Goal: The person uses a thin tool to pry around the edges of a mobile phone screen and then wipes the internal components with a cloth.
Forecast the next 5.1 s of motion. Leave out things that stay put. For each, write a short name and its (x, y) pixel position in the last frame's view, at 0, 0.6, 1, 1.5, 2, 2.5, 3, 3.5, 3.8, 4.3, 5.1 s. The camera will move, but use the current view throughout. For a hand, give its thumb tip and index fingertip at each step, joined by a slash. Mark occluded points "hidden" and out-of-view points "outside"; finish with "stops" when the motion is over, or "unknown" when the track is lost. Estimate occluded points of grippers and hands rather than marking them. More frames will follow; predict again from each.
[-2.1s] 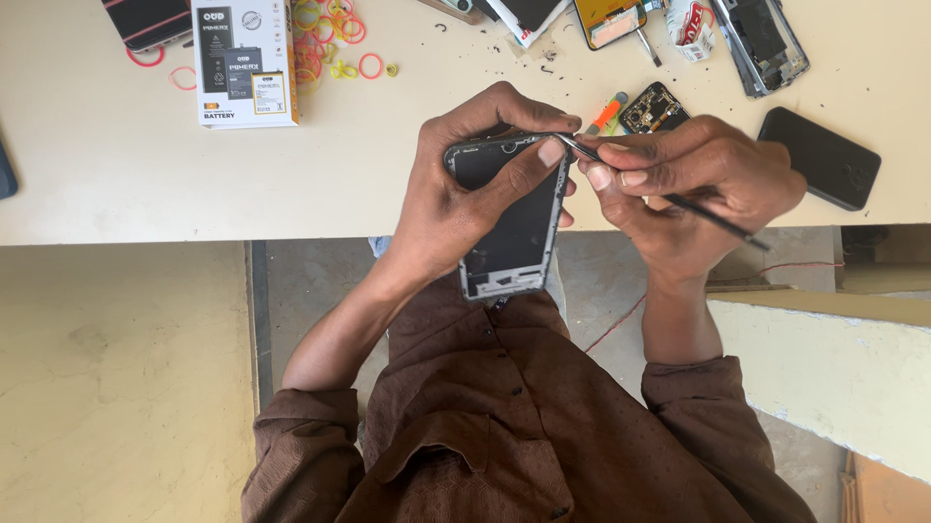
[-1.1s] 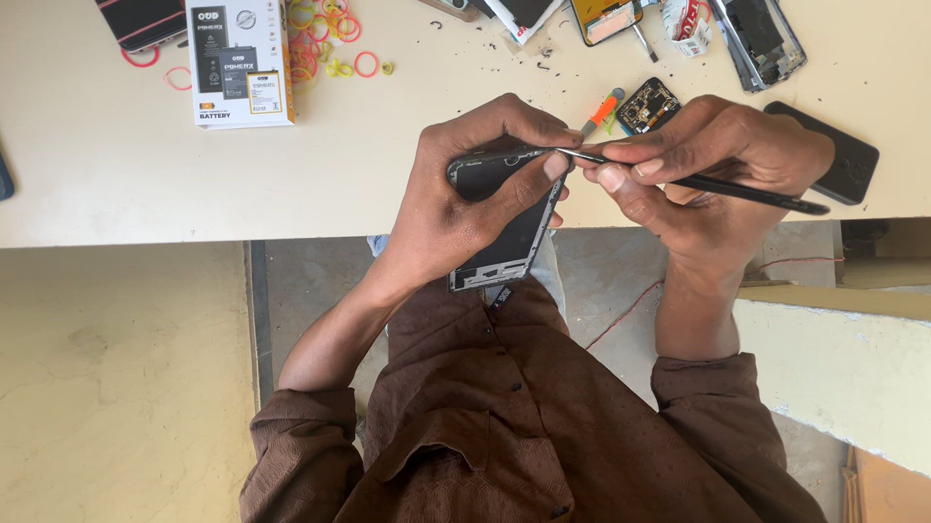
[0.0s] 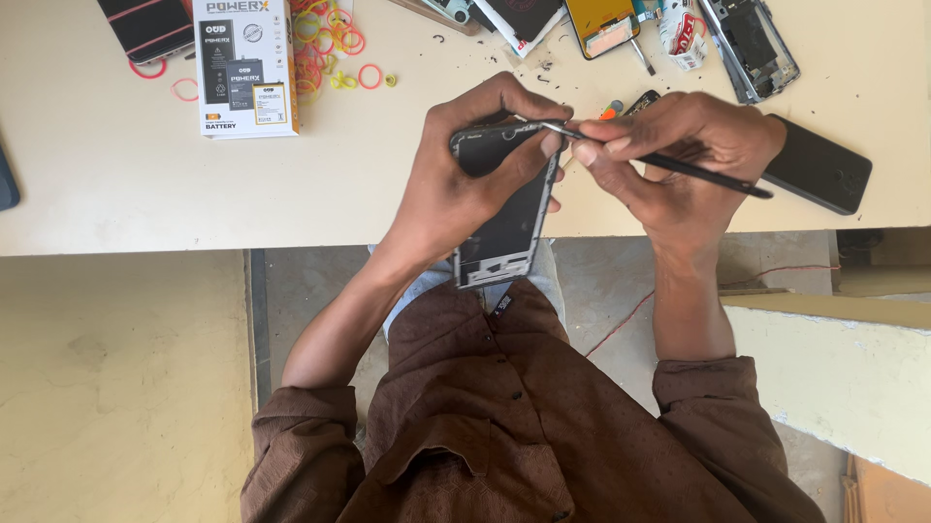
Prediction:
black phone frame with silver edges: (503, 205) (499, 202) (502, 206) (497, 200) (475, 133) (465, 90) (458, 74) (465, 80) (463, 80) (457, 67) (412, 14)
black metal tweezers: (653, 160) (643, 155) (647, 157) (662, 154) (535, 137) (541, 132) (548, 127) stops
flat black panel with white backing: (521, 19) (521, 19) (521, 19) (521, 19) (521, 19) (521, 19) (521, 19) (521, 19) (521, 19) outside (466, 16)
left hand: (561, 136)/(562, 127) (556, 133)/(557, 125) (555, 142)/(558, 132) (532, 107)/(536, 119) (437, 17)/(478, 29) outside (393, 20)/(476, 19) (407, 16)/(481, 28) (405, 17)/(479, 35) (392, 2)/(478, 15) outside
right hand: (588, 139)/(625, 141) (578, 143)/(610, 144) (574, 142)/(608, 142) (610, 124)/(633, 131) (547, 111)/(515, 93) (498, 108)/(495, 100) (516, 83)/(526, 91) (650, 50)/(652, 37) (589, 68)/(602, 46) outside (495, 2)/outside

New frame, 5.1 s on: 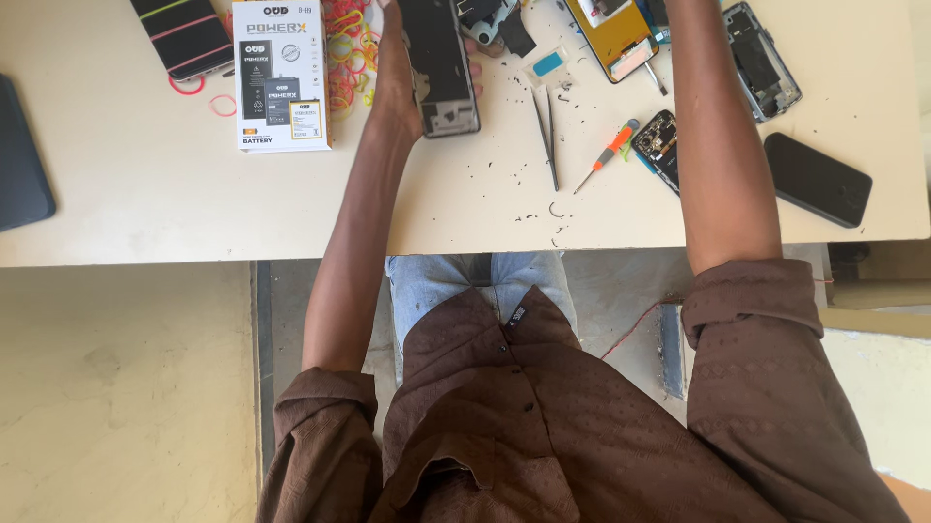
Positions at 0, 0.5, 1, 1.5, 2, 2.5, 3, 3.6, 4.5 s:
black phone frame with silver edges: (438, 61) (326, 24) (404, 35) (427, 43) (461, 55) (465, 47) (508, 43) (516, 70) (535, 106)
blue-handled scraper tool: hidden hidden hidden hidden outside outside (594, 9) outside (639, 37)
flat black panel with white backing: (497, 56) (459, 69) (423, 75) stops
purple JK Real box: hidden outside outside (528, 2) (468, 29) stops
yellow-backed replacement screen: (612, 29) (612, 29) (612, 29) (688, 29) (665, 72) stops
light green cloth: hidden hidden outside outside outside outside outside (549, 17) (549, 17)
left hand: (382, 3)/(452, 28) outside outside outside (411, 3)/outside outside outside/(543, 10) (493, 8)/(558, 21) (514, 51)/(570, 64)
right hand: (509, 55)/(535, 22) (453, 108)/(459, 43) (581, 22)/outside (596, 23)/(601, 2) outside outside (584, 18)/(586, 15) outside (610, 25)/(604, 16)

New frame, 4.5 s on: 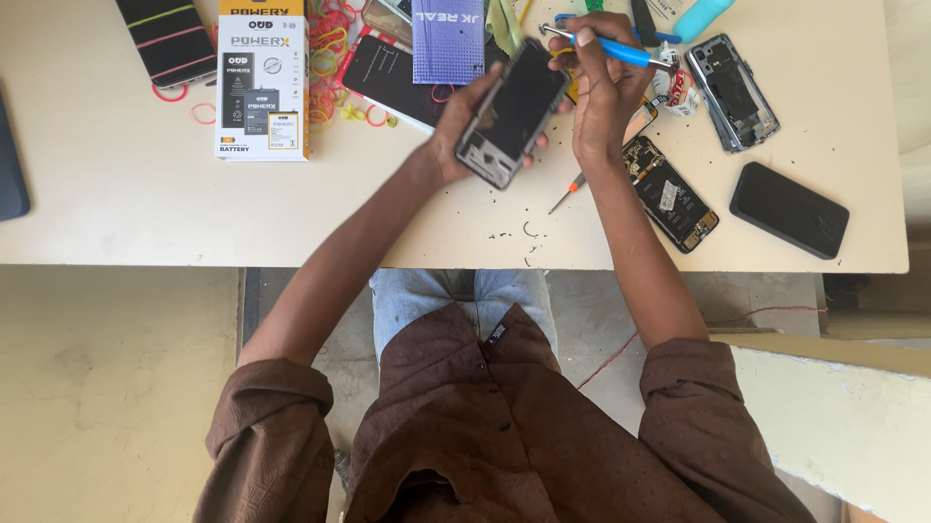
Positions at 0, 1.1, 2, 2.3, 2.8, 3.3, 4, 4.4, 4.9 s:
black phone frame with silver edges: (514, 113) (503, 92) (505, 89) (510, 87) (514, 90) (513, 92) (516, 95) (511, 92) (518, 99)
blue-handled scraper tool: (608, 48) (507, 139) (542, 102) (528, 114) (531, 124) (531, 117) (501, 174) (532, 118) (510, 163)
left hand: (494, 60)/(547, 74) (489, 46)/(525, 77) (497, 46)/(529, 82) (499, 49)/(547, 75) (499, 55)/(551, 73) (500, 52)/(548, 75) (501, 56)/(547, 74) (499, 47)/(541, 81) (508, 52)/(540, 88)
right hand: (581, 36)/(576, 28) (489, 134)/(491, 124) (498, 111)/(508, 110) (489, 117)/(498, 118) (495, 135)/(510, 139) (497, 131)/(505, 128) (485, 158)/(487, 150) (499, 127)/(504, 125) (493, 142)/(496, 135)

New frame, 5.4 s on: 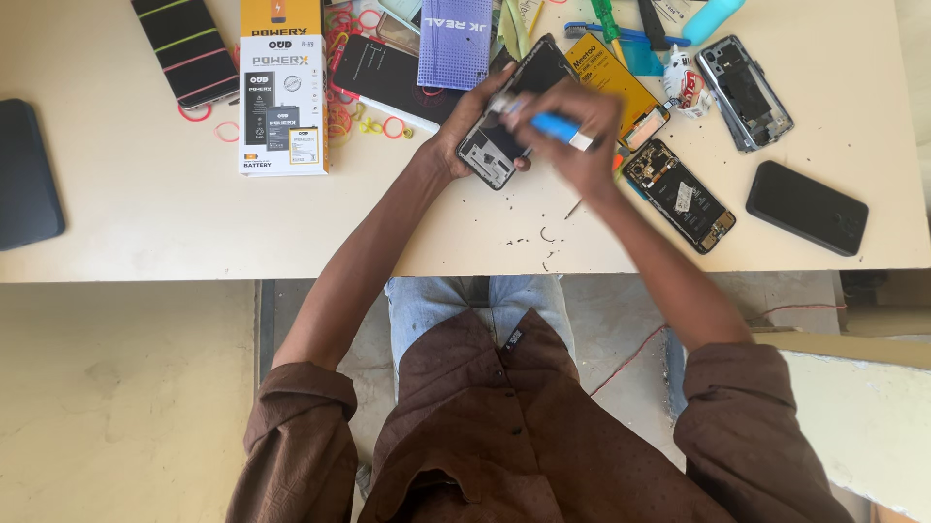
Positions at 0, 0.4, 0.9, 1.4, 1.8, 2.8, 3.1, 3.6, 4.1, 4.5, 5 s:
blue-handled scraper tool: (545, 123) (543, 130) (545, 134) (553, 126) (570, 90) (570, 92) (562, 108) (512, 182) (547, 126) (563, 122) (582, 101)
left hand: (509, 63)/(534, 99) (512, 63)/(537, 103) (512, 66)/(538, 106) (513, 67)/(539, 104) (511, 66)/(546, 94) (502, 65)/(536, 102) (505, 62)/(540, 100) (507, 62)/(549, 75) (506, 65)/(543, 93) (511, 68)/(540, 103) (516, 69)/(549, 100)
right hand: (520, 121)/(525, 113) (518, 125)/(526, 122) (515, 131)/(524, 127) (525, 118)/(531, 114) (539, 77)/(546, 70) (535, 96)/(544, 98) (521, 114)/(528, 114) (499, 156)/(506, 152) (516, 136)/(523, 137) (531, 115)/(534, 116) (547, 96)/(558, 94)

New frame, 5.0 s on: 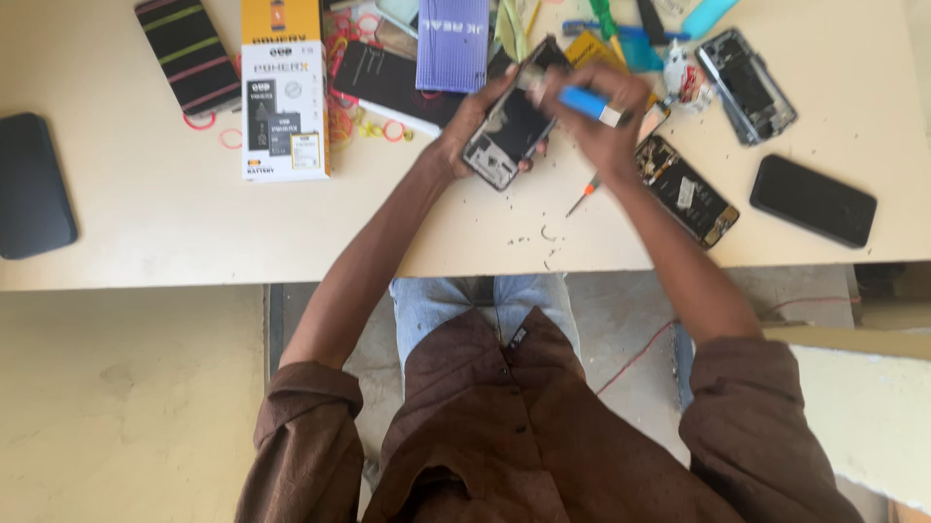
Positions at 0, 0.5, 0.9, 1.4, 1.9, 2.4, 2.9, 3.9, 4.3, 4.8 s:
black phone frame with silver edges: (515, 115) (514, 121) (526, 119) (518, 137) (520, 124) (524, 131) (520, 126) (524, 136) (521, 141) (516, 131)
blue-handled scraper tool: (575, 97) (581, 99) (586, 92) (552, 110) (562, 109) (561, 124) (571, 109) (570, 130) (569, 132) (612, 108)
left hand: (508, 67)/(543, 97) (509, 71)/(546, 95) (510, 72)/(542, 55) (483, 61)/(549, 55) (473, 68)/(540, 44) (482, 64)/(546, 45) (481, 64)/(545, 48) (489, 81)/(549, 50) (489, 68)/(558, 63) (470, 56)/(541, 36)
right hand: (539, 94)/(549, 91) (548, 83)/(559, 85) (552, 79)/(557, 75) (520, 97)/(532, 94) (524, 98)/(541, 98) (528, 100)/(539, 99) (530, 101)/(540, 105) (532, 108)/(547, 113) (525, 130)/(535, 122) (571, 93)/(584, 93)

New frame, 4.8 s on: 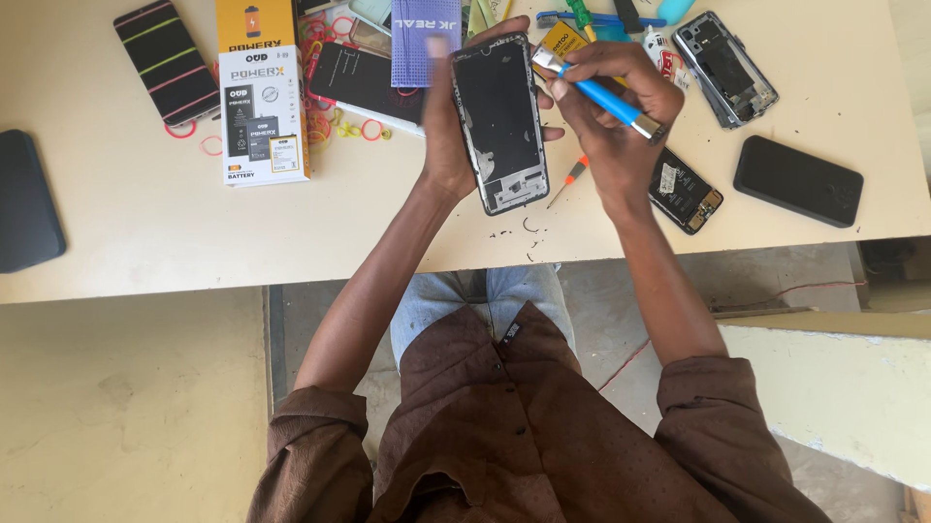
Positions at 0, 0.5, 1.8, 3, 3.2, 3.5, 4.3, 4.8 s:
black phone frame with silver edges: (500, 123) (501, 128) (496, 135) (492, 124) (486, 110) (528, 126) (510, 86) (501, 81)
blue-handled scraper tool: (599, 94) (579, 94) (577, 105) (595, 112) (571, 115) (593, 56) (502, 176) (502, 179)
left hand: (446, 48)/(522, 20) (517, 80)/(520, 38) (512, 75)/(514, 36) (393, 55)/(483, 7) (387, 77)/(446, 11) (424, 40)/(535, 73) (444, 50)/(519, 23) (459, 63)/(499, 18)
right hand: (556, 80)/(569, 80) (535, 86)/(549, 81) (534, 85)/(553, 85) (561, 98)/(577, 92) (545, 92)/(557, 88) (544, 59)/(562, 49) (477, 163)/(482, 156) (488, 140)/(493, 141)

